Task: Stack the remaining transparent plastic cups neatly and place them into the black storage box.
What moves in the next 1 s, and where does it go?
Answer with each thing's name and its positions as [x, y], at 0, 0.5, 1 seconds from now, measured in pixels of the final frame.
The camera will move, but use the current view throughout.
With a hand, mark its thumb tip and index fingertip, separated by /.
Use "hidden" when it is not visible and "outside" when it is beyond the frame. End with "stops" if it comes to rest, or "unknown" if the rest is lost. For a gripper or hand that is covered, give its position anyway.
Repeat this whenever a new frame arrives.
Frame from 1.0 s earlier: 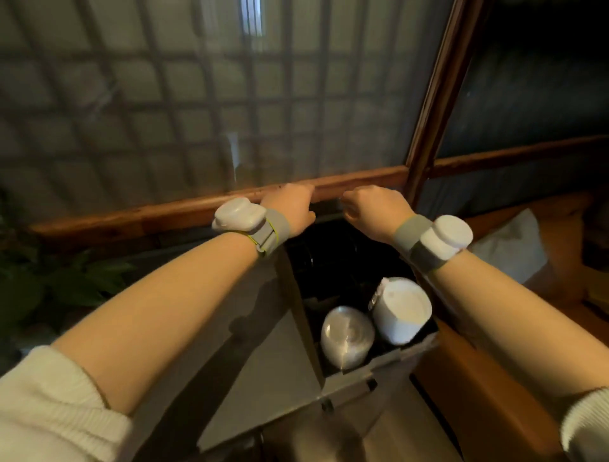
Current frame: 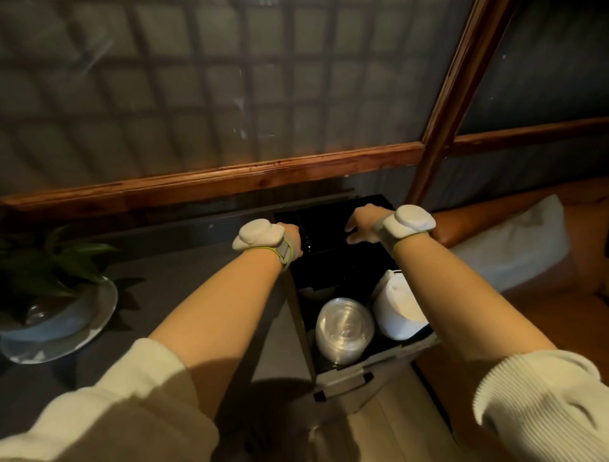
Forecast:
black storage box: [350, 284] [342, 264] [331, 234]
right hand: [352, 240]/[350, 232] [352, 224]/[345, 226] [348, 201]/[334, 201]

